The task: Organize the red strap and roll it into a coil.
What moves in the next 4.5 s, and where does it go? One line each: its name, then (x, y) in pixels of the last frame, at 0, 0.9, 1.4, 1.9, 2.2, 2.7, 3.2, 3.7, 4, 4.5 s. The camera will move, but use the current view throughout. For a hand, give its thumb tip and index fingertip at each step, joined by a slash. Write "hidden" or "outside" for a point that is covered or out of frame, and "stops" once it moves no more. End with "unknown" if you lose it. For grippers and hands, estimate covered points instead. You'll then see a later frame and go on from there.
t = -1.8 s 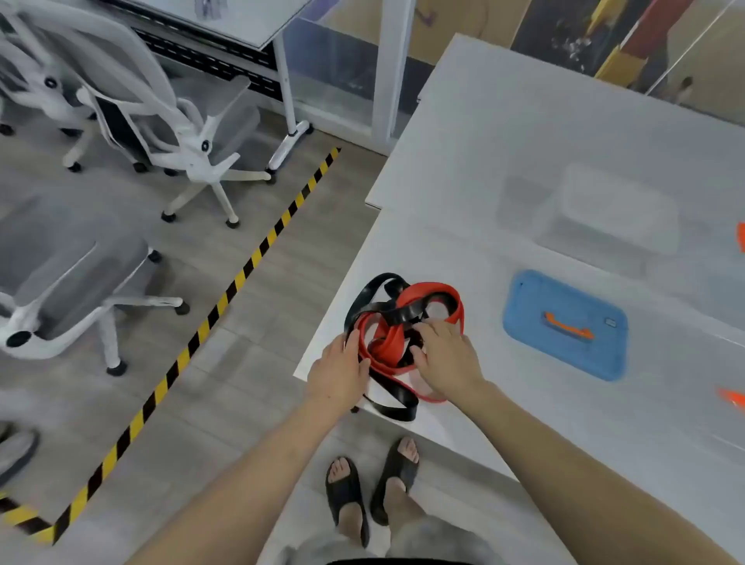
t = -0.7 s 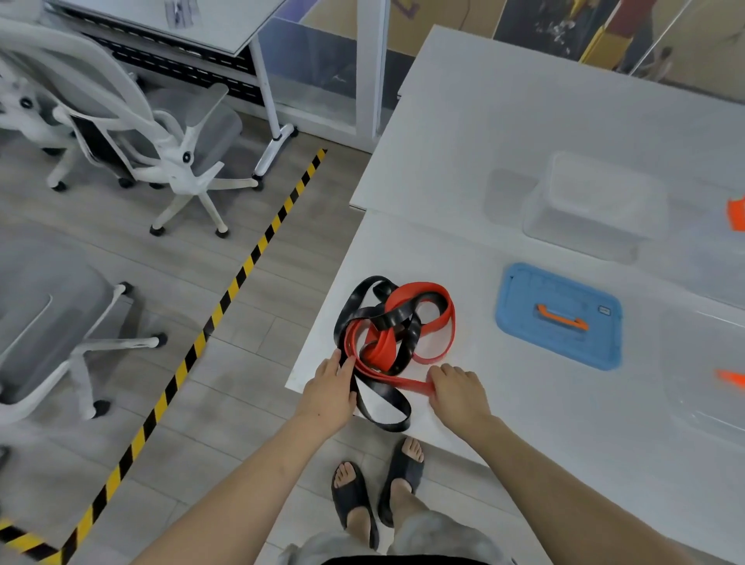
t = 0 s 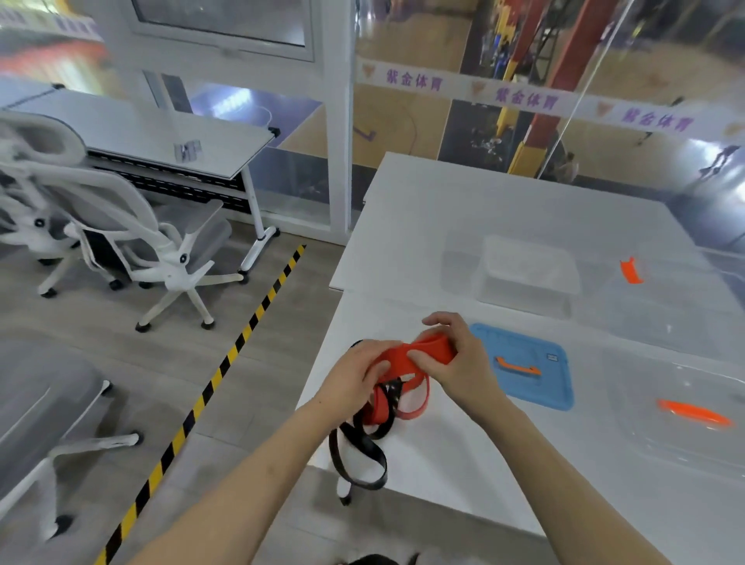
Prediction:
red elastic strap: (404, 367) (405, 354) (419, 340) (446, 315) (464, 328) (443, 352) (457, 339) (467, 312) (472, 326) (495, 365)
black elastic strap: (363, 433) (365, 423) (364, 420) (359, 395) (356, 402) (370, 406) stops
left hand: (384, 360)/(400, 344) (386, 316)/(394, 313) (426, 307)/(416, 281) (388, 396)/(386, 368) (435, 396)/(437, 367) (423, 338)/(438, 333) (433, 315)/(438, 304) (434, 308)/(438, 313) (449, 288)/(463, 282) (462, 333)/(482, 327)
right hand: (412, 353)/(425, 324) (453, 347)/(452, 337) (416, 324)/(414, 325) (449, 277)/(441, 280) (469, 284)/(458, 291) (454, 341)/(454, 340) (456, 317)/(453, 313) (487, 323)/(487, 308) (479, 345)/(478, 324) (518, 382)/(517, 370)

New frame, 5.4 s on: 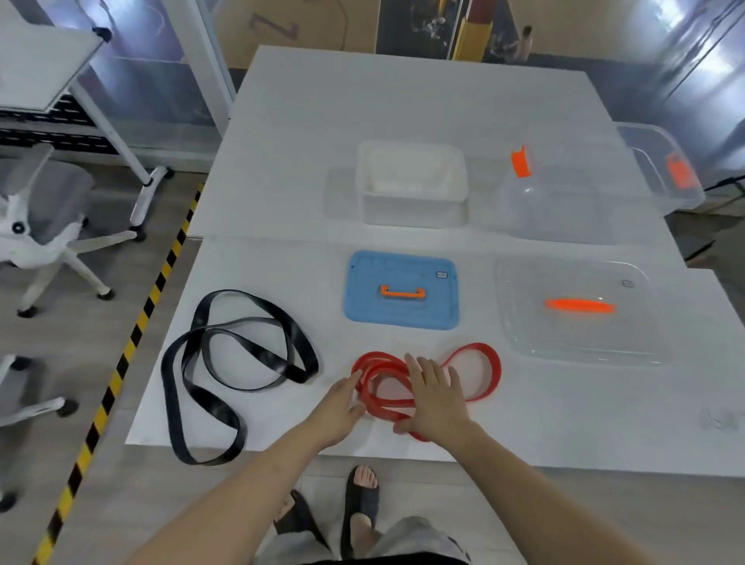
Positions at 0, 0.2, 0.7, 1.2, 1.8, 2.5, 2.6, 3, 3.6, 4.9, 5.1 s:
black elastic strap: (233, 363) (233, 363) (233, 363) (233, 363) (226, 362) (220, 378) (212, 378) (200, 379) (301, 358) (701, 412) (696, 401)
left hand: (364, 403)/(357, 369) (368, 402)/(360, 371) (364, 406)/(358, 375) (350, 395)/(347, 366) (188, 405)/(174, 382) (173, 401)/(179, 387) (173, 407)/(178, 391) (172, 386)/(193, 383) (260, 344)/(261, 330) (642, 400)/(627, 372) (651, 411)/(657, 368)
right hand: (394, 426)/(411, 355) (390, 434)/(408, 356) (381, 438)/(402, 359) (382, 387)/(389, 360) (268, 371)/(278, 334) (239, 384)/(249, 360) (205, 396)/(231, 369) (193, 407)/(213, 380) (311, 382)/(315, 357) (729, 445)/(700, 415) (724, 432)/(693, 412)

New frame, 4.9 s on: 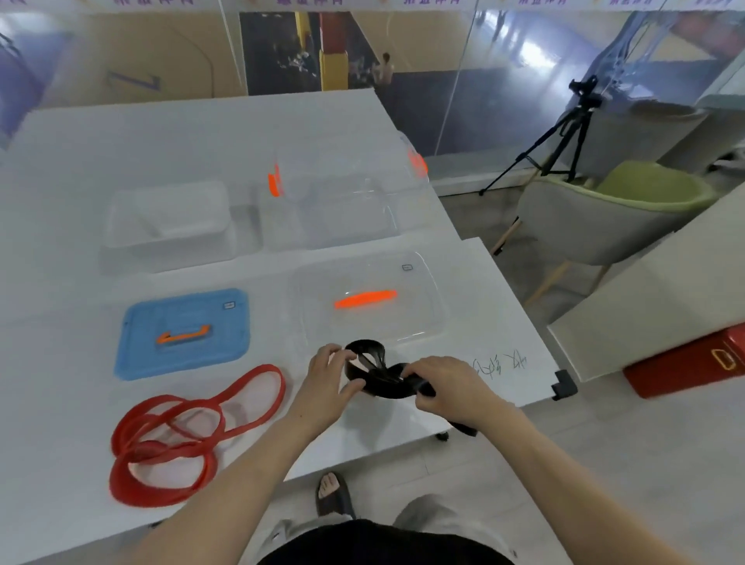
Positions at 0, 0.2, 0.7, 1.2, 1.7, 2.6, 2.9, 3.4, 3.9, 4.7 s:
red elastic strap: (186, 436) (186, 436) (186, 436) (186, 436) (186, 436) (196, 429) (187, 435) (153, 438) (61, 452) outside
black elastic strap: (390, 376) (409, 358) (456, 363) (484, 370) (487, 373) (249, 440) stops
left hand: (361, 379)/(355, 356) (380, 385)/(379, 345) (407, 411)/(396, 375) (405, 414)/(392, 379) (396, 406)/(379, 380) (161, 472)/(168, 443) (137, 463)/(148, 445) (132, 439)/(140, 419) outside/(25, 373) outside
right hand: (424, 397)/(406, 377) (438, 384)/(420, 373) (464, 383)/(442, 369) (455, 376)/(438, 360) (440, 377)/(425, 360) (232, 439)/(229, 414) (201, 447)/(210, 408) (157, 414)/(152, 382) outside outside

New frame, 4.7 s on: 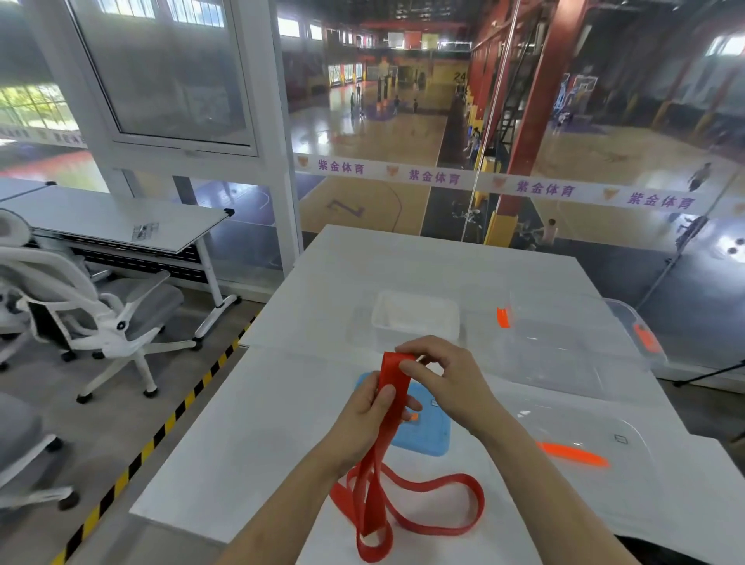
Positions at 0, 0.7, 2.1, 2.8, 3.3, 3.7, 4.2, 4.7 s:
red elastic strap: (382, 454) (379, 402) (396, 384) (406, 387) (387, 381) (379, 384) (381, 360) (396, 341)
left hand: (392, 381)/(407, 379) (361, 309)/(377, 302) (344, 325)/(351, 299) (371, 345)/(379, 317) (339, 320)/(347, 315) (335, 320)/(350, 306) (332, 303)/(349, 286) (350, 307)/(357, 299)
right hand: (403, 360)/(395, 352) (382, 375)/(373, 391) (382, 347)/(386, 365) (387, 343)/(388, 360) (379, 373)/(383, 370) (372, 374)/(378, 373) (383, 363)/(389, 351) (401, 325)/(408, 318)

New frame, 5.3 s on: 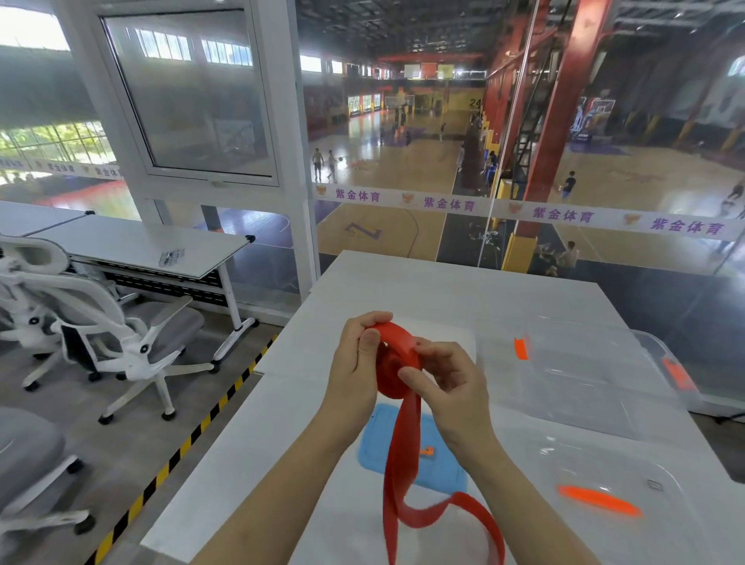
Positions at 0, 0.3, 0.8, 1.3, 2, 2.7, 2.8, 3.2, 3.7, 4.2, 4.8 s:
red elastic strap: (398, 379) (405, 373) (407, 373) (416, 360) (414, 351) (418, 360) (417, 360) (419, 359) (426, 355) (438, 345) (430, 354)
left hand: (370, 328)/(388, 317) (368, 325)/(388, 318) (394, 332)/(405, 317) (387, 318)/(400, 307) (380, 312)/(394, 300) (418, 327)/(431, 304) (414, 322)/(430, 310) (388, 316)/(402, 309) (420, 323)/(429, 299) (399, 304)/(414, 287) (406, 306)/(421, 286)
right hand: (404, 371)/(415, 347) (415, 368)/(422, 347) (413, 360)/(426, 346) (430, 352)/(437, 337) (426, 366)/(442, 341) (429, 350)/(434, 333) (430, 348)/(439, 339) (434, 361)/(443, 345) (439, 340)/(444, 319) (449, 351)/(469, 326) (441, 347)/(454, 326)

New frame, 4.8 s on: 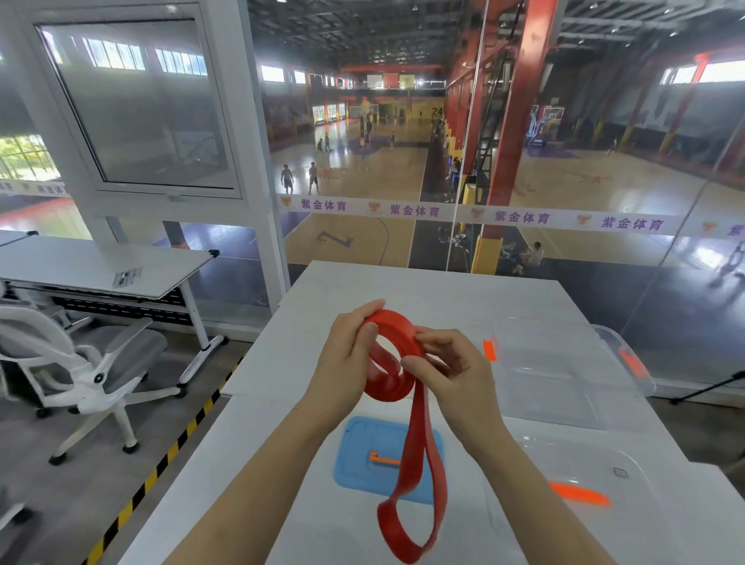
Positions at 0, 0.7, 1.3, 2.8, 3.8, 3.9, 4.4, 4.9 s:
left hand: (366, 321)/(381, 300) (394, 340)/(406, 307) (364, 325)/(384, 308) (397, 334)/(400, 313) (373, 328)/(386, 312) (366, 326)/(378, 309) (367, 337)/(373, 327) (370, 327)/(385, 323)
right hand: (404, 361)/(416, 338) (411, 372)/(412, 352) (421, 364)/(434, 343) (416, 368)/(431, 342) (413, 358)/(420, 344) (411, 362)/(417, 341) (420, 365)/(427, 343) (417, 350)/(421, 339)

